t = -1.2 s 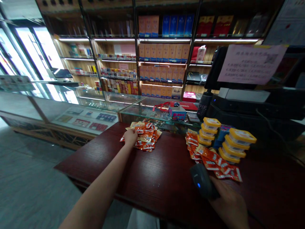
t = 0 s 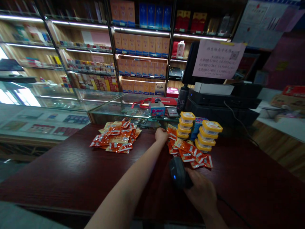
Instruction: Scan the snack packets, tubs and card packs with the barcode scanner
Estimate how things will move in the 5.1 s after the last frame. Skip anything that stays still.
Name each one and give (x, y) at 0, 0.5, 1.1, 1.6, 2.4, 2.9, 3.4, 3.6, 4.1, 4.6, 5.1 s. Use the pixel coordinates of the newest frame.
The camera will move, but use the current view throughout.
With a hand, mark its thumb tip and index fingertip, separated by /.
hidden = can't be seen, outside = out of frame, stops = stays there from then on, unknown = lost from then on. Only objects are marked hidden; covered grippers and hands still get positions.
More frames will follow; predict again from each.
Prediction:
dark gray barcode scanner: (180, 173) (180, 174) (174, 164) (174, 171) (176, 181) (175, 180) (175, 178) (175, 179) (174, 177) (176, 176) (177, 168)
orange snack packet: (172, 133) (156, 137) (157, 140) (156, 140) (125, 127) (113, 126) hidden hidden hidden hidden hidden
orange snack packet: hidden hidden hidden hidden hidden hidden (172, 134) (172, 134) (172, 132) (152, 140) (154, 143)
left hand: (170, 135)/(166, 132) (160, 143)/(157, 141) (158, 148)/(158, 144) (158, 148)/(157, 144) (130, 128)/(127, 130) (116, 129)/(114, 128) (147, 135)/(149, 133) (165, 134)/(165, 135) (170, 130)/(168, 131) (158, 147)/(154, 143) (158, 150)/(156, 145)
right hand: (188, 181)/(184, 171) (188, 182)/(184, 172) (169, 173)/(171, 164) (178, 181)/(176, 170) (186, 187)/(180, 177) (186, 187)/(179, 176) (186, 186)/(179, 175) (185, 186)/(179, 175) (185, 186)/(179, 174) (184, 185)/(179, 173) (174, 178)/(176, 168)

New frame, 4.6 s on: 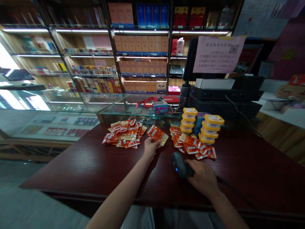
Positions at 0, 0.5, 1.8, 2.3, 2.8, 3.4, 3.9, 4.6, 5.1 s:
dark gray barcode scanner: (181, 165) (182, 157) (182, 155) (185, 163) (184, 165) (184, 164) (184, 163) (183, 154) (176, 150)
orange snack packet: (158, 135) (159, 137) (160, 138) (147, 131) (118, 126) hidden hidden hidden hidden
orange snack packet: hidden hidden hidden hidden hidden (176, 137) (176, 136) (162, 137) hidden
left hand: (163, 140)/(160, 137) (164, 143)/(161, 139) (164, 143)/(162, 139) (149, 133)/(143, 134) (125, 125)/(122, 125) (167, 135)/(167, 135) (178, 136)/(174, 137) (162, 144)/(159, 138) unknown
right hand: (190, 173)/(185, 163) (180, 166)/(181, 157) (181, 163)/(183, 158) (192, 170)/(188, 162) (192, 172)/(188, 162) (192, 171)/(188, 162) (192, 171)/(188, 161) (182, 164)/(182, 154) (172, 159)/(175, 150)

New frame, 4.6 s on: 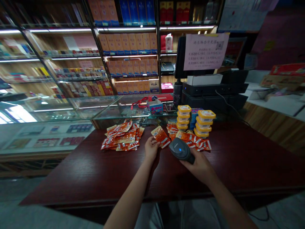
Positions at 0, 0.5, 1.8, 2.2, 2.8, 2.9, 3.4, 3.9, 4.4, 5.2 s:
dark gray barcode scanner: (181, 150) (175, 148) (179, 160) (179, 160) (180, 159) (180, 159) (179, 159) (181, 157) (179, 151) (183, 156)
orange snack packet: (161, 137) hidden hidden (124, 128) hidden hidden hidden hidden hidden hidden
orange snack packet: hidden hidden hidden hidden (172, 129) (172, 129) (169, 127) (160, 134) stops
right hand: (181, 159)/(180, 150) (172, 156)/(173, 148) (188, 165)/(183, 158) (187, 165)/(182, 158) (188, 165)/(184, 157) (188, 165)/(184, 157) (188, 164)/(184, 157) (188, 163)/(184, 156) (176, 160)/(175, 150) (187, 162)/(186, 155)

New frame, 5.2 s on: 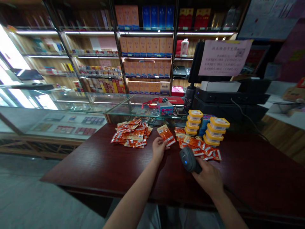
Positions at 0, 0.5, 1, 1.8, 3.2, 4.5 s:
dark gray barcode scanner: (190, 160) (187, 166) (187, 166) (187, 164) (188, 157) (186, 164)
orange snack packet: (166, 135) (134, 127) hidden hidden hidden hidden
orange snack packet: hidden hidden hidden (182, 139) (168, 137) (151, 128)
left hand: (168, 140)/(164, 141) (138, 126)/(138, 127) unknown
right hand: (194, 168)/(193, 160) (196, 173)/(191, 164) (195, 173)/(191, 164) (196, 171)/(191, 163) (186, 166)/(185, 157) (194, 171)/(190, 163)

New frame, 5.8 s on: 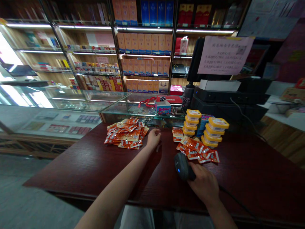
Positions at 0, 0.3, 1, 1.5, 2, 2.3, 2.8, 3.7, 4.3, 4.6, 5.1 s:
dark gray barcode scanner: (183, 167) (182, 167) (183, 167) (188, 163) (190, 161) (188, 162) (185, 166) stops
orange snack packet: (178, 133) (178, 133) (172, 133) (161, 135) (162, 137) (162, 137) (155, 134) (129, 126) (131, 124) stops
orange snack packet: hidden hidden hidden (177, 136) (177, 136) (177, 136) (177, 136) (177, 136) (177, 136) (177, 135) (170, 137)
left hand: (160, 135)/(160, 132) (174, 135)/(171, 133) (171, 133)/(167, 134) (164, 145)/(158, 146) (164, 145)/(159, 146) (165, 145)/(159, 146) (158, 139)/(154, 142) (129, 129)/(127, 131) (168, 139)/(168, 139) (178, 139)/(176, 141) (171, 142)/(167, 143)

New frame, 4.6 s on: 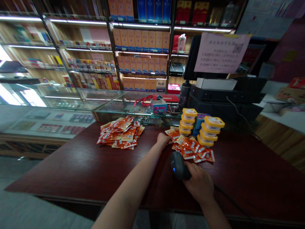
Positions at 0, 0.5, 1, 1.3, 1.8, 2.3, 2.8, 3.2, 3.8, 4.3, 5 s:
dark gray barcode scanner: (179, 166) (179, 167) (183, 161) (182, 159) (181, 164) (180, 169) stops
orange snack packet: (173, 135) (165, 137) (163, 138) (163, 138) (162, 139) (148, 131) (107, 138) (107, 138) (107, 136) (111, 134) (111, 134)
left hand: (174, 138)/(171, 141) (166, 142)/(163, 143) (163, 146)/(161, 147) (162, 146)/(161, 149) (162, 145)/(160, 147) (149, 135)/(148, 137) (106, 141)/(105, 144) (110, 141)/(109, 143) (115, 141)/(112, 138) (164, 142)/(165, 139) (169, 135)/(165, 137)
right hand: (188, 174)/(183, 164) (187, 175)/(183, 165) (182, 170)/(183, 162) (179, 168)/(180, 157) (185, 172)/(185, 164) (188, 175)/(184, 166) stops

